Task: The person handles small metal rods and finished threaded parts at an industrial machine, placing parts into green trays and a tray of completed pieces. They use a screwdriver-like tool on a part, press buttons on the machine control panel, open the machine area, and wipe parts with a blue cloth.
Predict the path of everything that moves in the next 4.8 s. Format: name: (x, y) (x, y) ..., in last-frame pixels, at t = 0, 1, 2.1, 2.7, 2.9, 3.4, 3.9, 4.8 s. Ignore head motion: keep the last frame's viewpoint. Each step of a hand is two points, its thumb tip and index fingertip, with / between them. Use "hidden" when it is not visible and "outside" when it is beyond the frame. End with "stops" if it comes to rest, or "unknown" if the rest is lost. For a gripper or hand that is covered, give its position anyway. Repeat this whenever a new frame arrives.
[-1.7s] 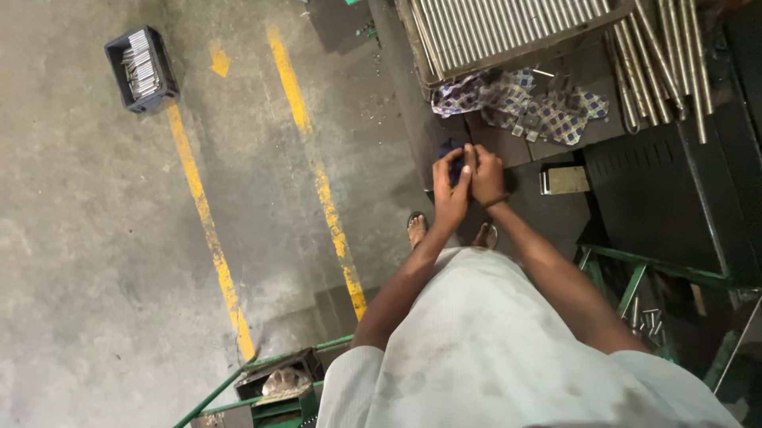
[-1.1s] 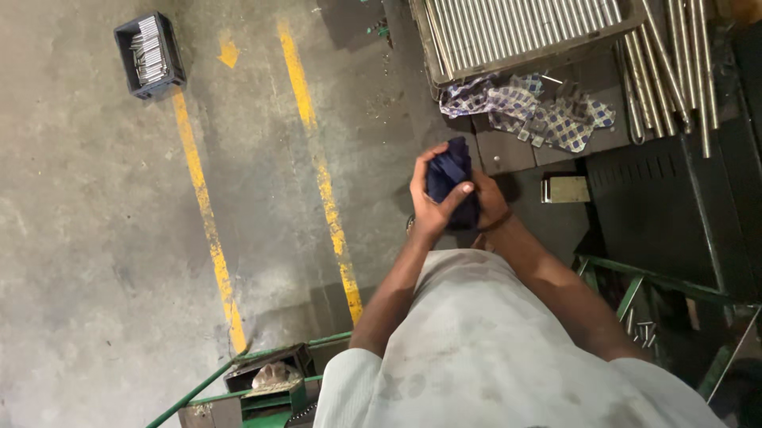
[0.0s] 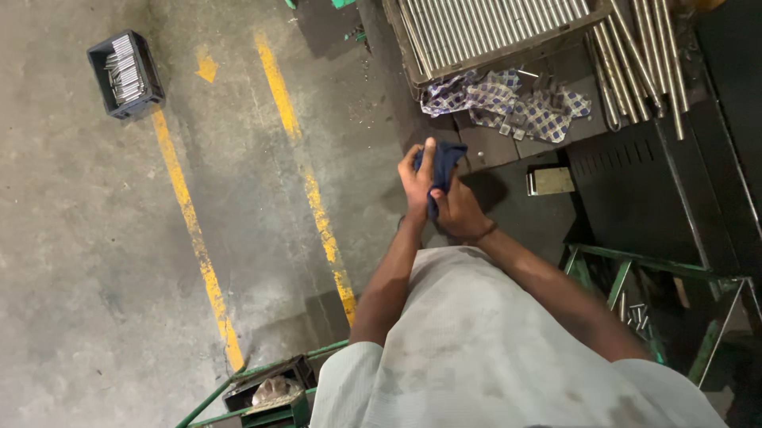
dark blue cloth: (441, 169) (441, 128) hidden hidden hidden (437, 146) stops
left hand: (431, 141)/(430, 157) (453, 134)/(431, 120) outside (737, 101)/(742, 93) (732, 56)/(720, 47) outside outside outside
right hand: (435, 192)/(445, 166) (489, 172)/(482, 170) outside outside outside outside outside outside

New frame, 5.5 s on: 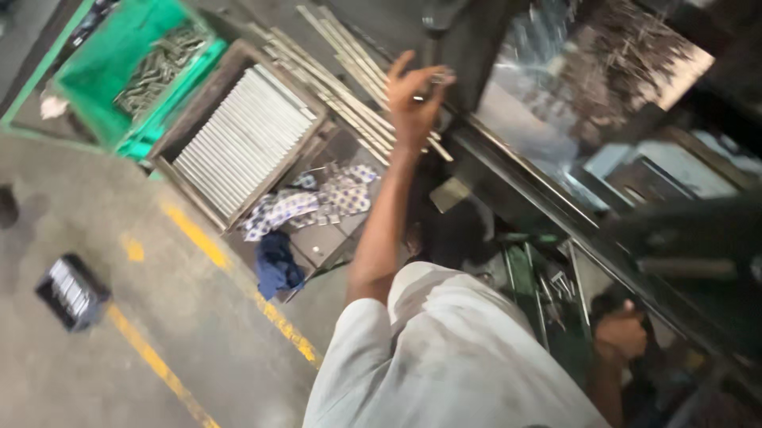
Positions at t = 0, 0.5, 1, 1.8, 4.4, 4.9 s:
sliding machine door with papers: (417, 24) (457, 13) (469, 0) (443, 3) outside (555, 37)
small metal pin: (438, 78) (476, 68) (481, 65) hidden (472, 112) (537, 201)
left hand: (449, 83)/(443, 73) (482, 78)/(479, 62) (481, 80)/(483, 69) (463, 88)/(468, 83) (469, 118)/(461, 110) (534, 205)/(541, 200)
right hand: (629, 292)/(633, 312) (606, 268)/(626, 285) (514, 204)/(536, 201) (498, 200)/(490, 194) unknown

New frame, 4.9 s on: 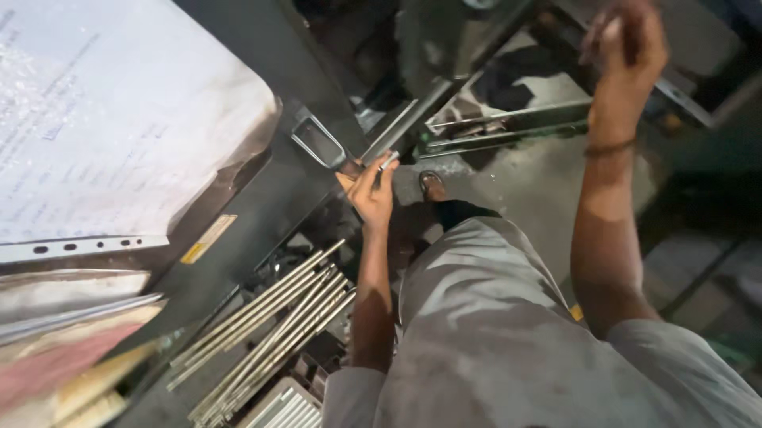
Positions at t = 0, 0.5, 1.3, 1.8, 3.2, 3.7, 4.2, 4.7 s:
sliding machine door with papers: (220, 137) (351, 54) hidden hidden hidden hidden (526, 72) (526, 72)
small metal pin: (389, 160) (423, 110) (477, 197) (513, 196) (557, 191) (543, 182) (597, 144) (635, 133)
screwdriver-like file with dark handle: hidden outside outside (660, 185) (630, 170) (640, 173) (734, 94) (693, 128)
left hand: (392, 163)/(388, 157) (427, 114)/(419, 105) (464, 198)/(464, 195) (506, 202)/(498, 197) (554, 196)/(552, 188) (542, 181)/(534, 172) (594, 148)/(592, 139) (682, 176)/(686, 136)
right hand: (607, 42)/(612, 27) outside (721, 69)/(720, 53) (676, 189)/(660, 172) (662, 182)/(646, 162) (679, 184)/(665, 166) outside/(745, 95) (737, 178)/outside

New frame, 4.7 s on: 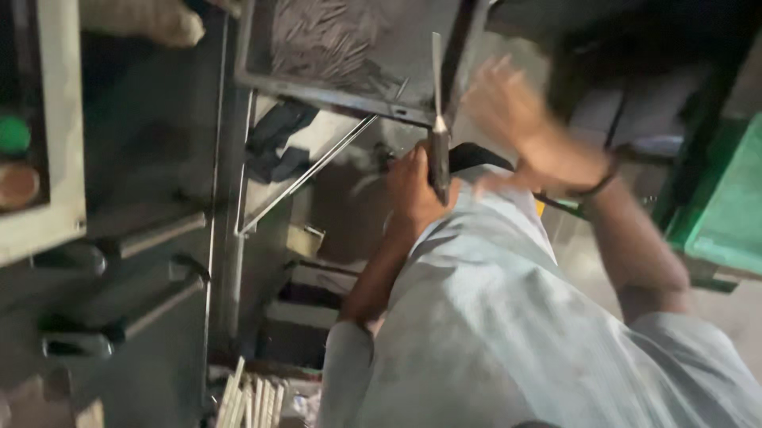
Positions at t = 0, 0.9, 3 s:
small metal pin: (391, 160) (415, 152) hidden
left hand: (456, 175)/(435, 140) (478, 191)/(480, 163) outside
right hand: (478, 186)/(475, 92) (560, 77)/(562, 24) outside

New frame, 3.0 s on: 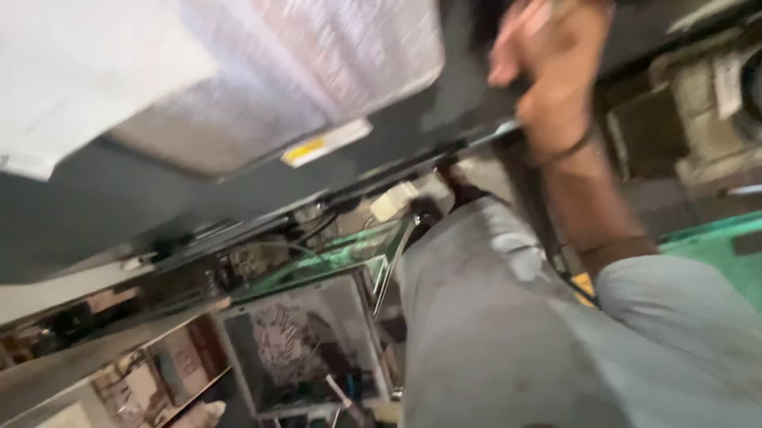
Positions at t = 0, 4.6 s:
dark sliding machine door with window: (321, 101) (174, 63)
left hand: (236, 373)/(203, 381) (235, 130)/(230, 99)
right hand: (534, 25)/(525, 60) outside

